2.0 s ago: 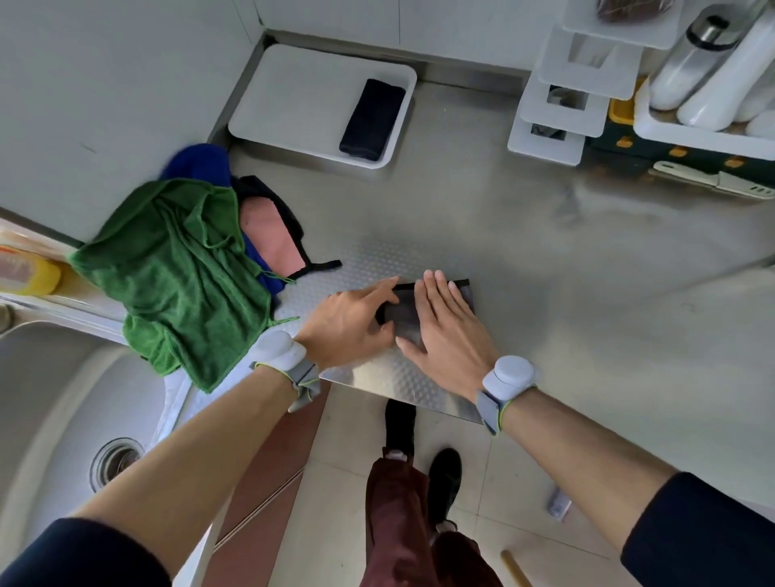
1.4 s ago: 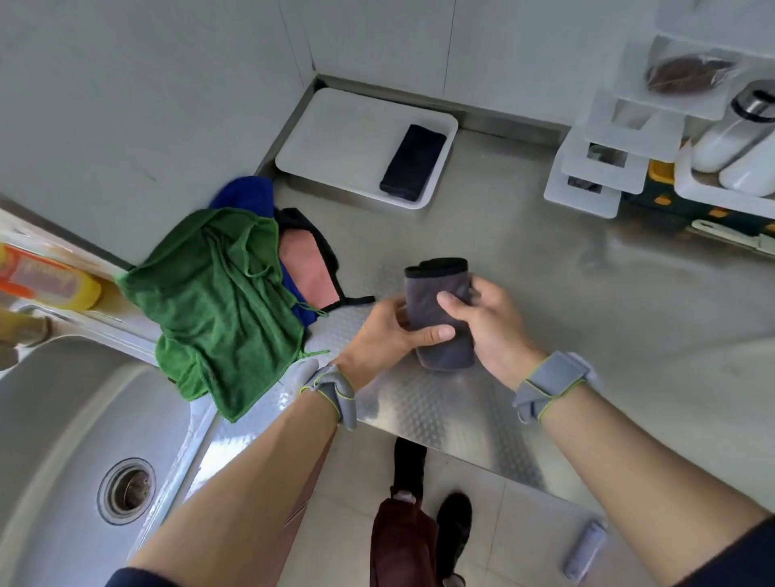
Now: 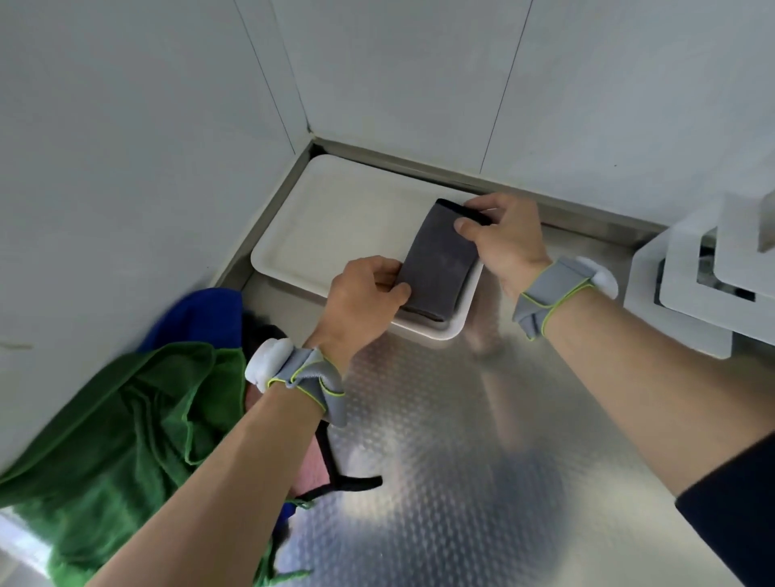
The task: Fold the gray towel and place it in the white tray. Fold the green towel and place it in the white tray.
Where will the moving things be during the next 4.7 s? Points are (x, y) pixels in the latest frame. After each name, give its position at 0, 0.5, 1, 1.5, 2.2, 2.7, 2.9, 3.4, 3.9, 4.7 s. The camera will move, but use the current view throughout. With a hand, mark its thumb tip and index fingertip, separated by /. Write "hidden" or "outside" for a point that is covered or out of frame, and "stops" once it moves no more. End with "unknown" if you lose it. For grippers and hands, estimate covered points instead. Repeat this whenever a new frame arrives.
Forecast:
gray towel with black trim: (441, 260) (437, 260) (430, 268) (458, 312) stops
dark green towel: (133, 442) (133, 442) (133, 442) (145, 443) (118, 534) (230, 579) outside outside outside outside
left hand: (404, 290)/(406, 273) (417, 326)/(430, 302) (394, 363)/(413, 326) (254, 450)/(206, 439) (155, 564)/(140, 570) unknown
right hand: (457, 223)/(466, 208) (438, 267)/(434, 233) (414, 288)/(420, 252) (321, 411)/(337, 417) outside/(209, 533) outside outside unknown

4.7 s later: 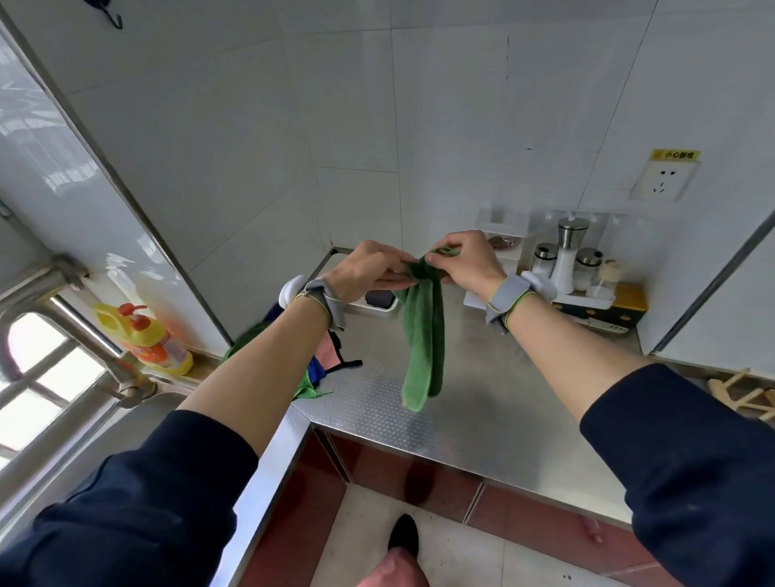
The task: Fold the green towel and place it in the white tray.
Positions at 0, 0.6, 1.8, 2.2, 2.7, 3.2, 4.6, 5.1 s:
dark green towel: (423, 333) (439, 310) (429, 318) (434, 324) (419, 302) (404, 307) (416, 381) (416, 377)
left hand: (398, 273)/(413, 269) (417, 276)/(431, 264) (388, 284)/(382, 279) (428, 289)/(422, 275) (425, 249)/(430, 249) (380, 239)/(378, 243) (371, 347)/(368, 341) (462, 413)/(450, 402)
right hand: (428, 258)/(431, 257) (446, 264)/(439, 252) (457, 268)/(456, 264) (427, 277)/(433, 264) (421, 305)/(430, 293) (441, 342)/(442, 339) (458, 379)/(466, 372) (469, 381)/(473, 377)

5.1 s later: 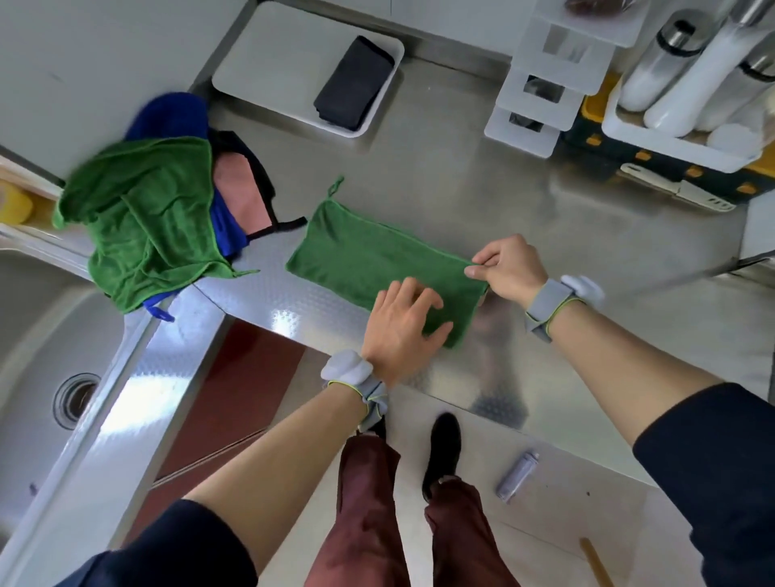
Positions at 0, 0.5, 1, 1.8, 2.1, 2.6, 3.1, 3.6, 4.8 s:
dark green towel: (385, 266) (410, 283) (395, 279) (379, 274) (375, 275) (373, 275) (345, 253) (319, 299) (333, 320)
left hand: (447, 325)/(433, 306) (456, 348)/(456, 333) (416, 307)/(420, 315) (326, 278)/(320, 281) (324, 271)/(309, 272) (326, 276)/(314, 263) (298, 242)/(304, 227) (259, 249)/(276, 239) (297, 352)/(301, 341)
right hand: (467, 271)/(475, 265) (503, 287)/(496, 284) (488, 286)/(461, 274) (366, 228)/(374, 228) (361, 226)/(370, 218) (360, 224)/(359, 215) (371, 217)/(372, 213) (370, 264)/(388, 268) (369, 342)/(363, 339)

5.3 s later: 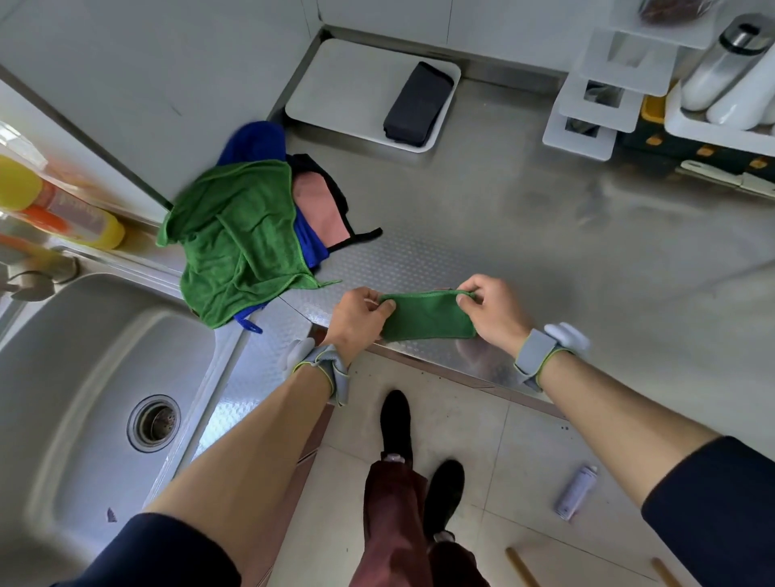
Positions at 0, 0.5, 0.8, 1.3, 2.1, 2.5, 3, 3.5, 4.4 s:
dark green towel: (426, 316) (418, 316) (419, 313) (416, 313) (407, 297) (404, 258) (394, 199) (382, 110) (375, 93)
left hand: (390, 302)/(383, 306) (396, 293)/(381, 306) (391, 300)/(363, 302) (414, 336)/(403, 289) (403, 294)/(395, 274) (410, 287)/(403, 266) (393, 222)/(385, 222) (374, 129)/(370, 136) (365, 111)/(354, 98)
right hand: (458, 299)/(456, 299) (437, 313)/(444, 303) (417, 352)/(415, 306) (418, 345)/(430, 294) (410, 304)/(404, 291) (407, 251)/(400, 235) (393, 165)/(398, 167) (388, 79)/(389, 81) (384, 74)/(381, 73)

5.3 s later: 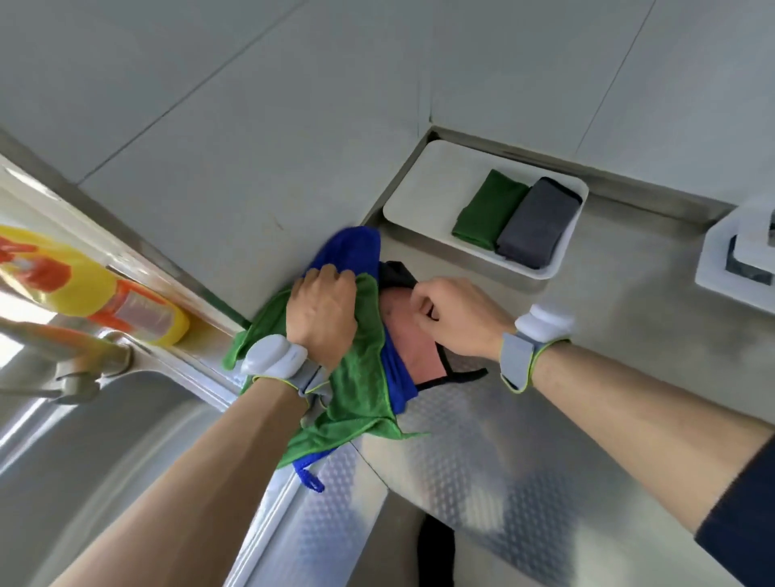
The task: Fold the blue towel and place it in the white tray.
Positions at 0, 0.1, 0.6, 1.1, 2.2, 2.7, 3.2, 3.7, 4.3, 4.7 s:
light green towel: (345, 369) (343, 371) (360, 381) (527, 378) outside outside outside outside outside outside
left hand: (342, 296)/(344, 281) (349, 296)/(347, 285) (401, 326)/(399, 295) (405, 382)/(433, 349) outside outside outside/(739, 439) outside outside unknown
right hand: (418, 313)/(414, 312) (419, 317)/(412, 309) (421, 308)/(435, 310) (747, 326)/(771, 324) unknown

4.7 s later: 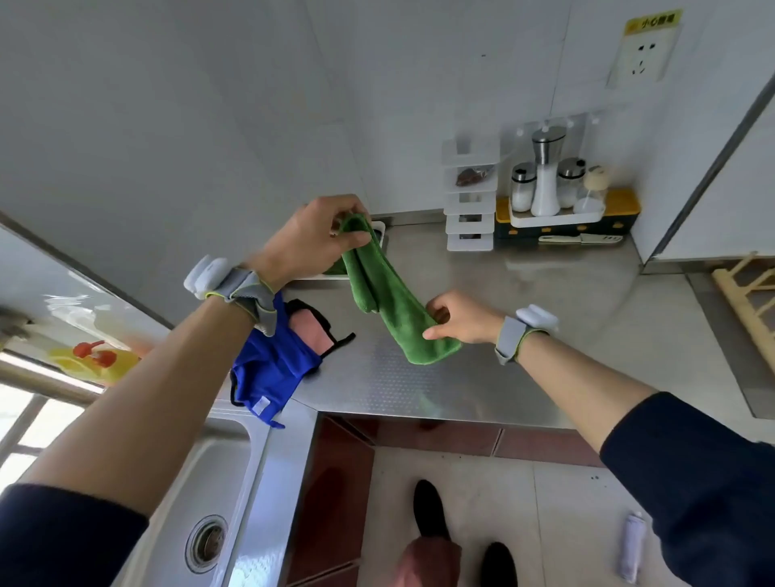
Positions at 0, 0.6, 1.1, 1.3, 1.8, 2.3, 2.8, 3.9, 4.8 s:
light green towel: (394, 297) (412, 336) (423, 336) (425, 342) (421, 355) (417, 352) (413, 353) (400, 350) (404, 345)
left hand: (365, 237)/(366, 231) (349, 324)/(345, 319) (359, 353)/(364, 348) (355, 373)/(366, 363) (472, 403)/(470, 390) (469, 398)/(467, 388) (441, 390)/(435, 387) (369, 359)/(363, 360) (372, 350)/(369, 343)
right hand: (424, 336)/(427, 328) (467, 317)/(473, 308) (481, 353)/(477, 352) (490, 372)/(479, 371) (479, 402)/(481, 381) (471, 392)/(475, 381) (472, 357)/(468, 354) (383, 324)/(389, 319) (414, 324)/(417, 313)

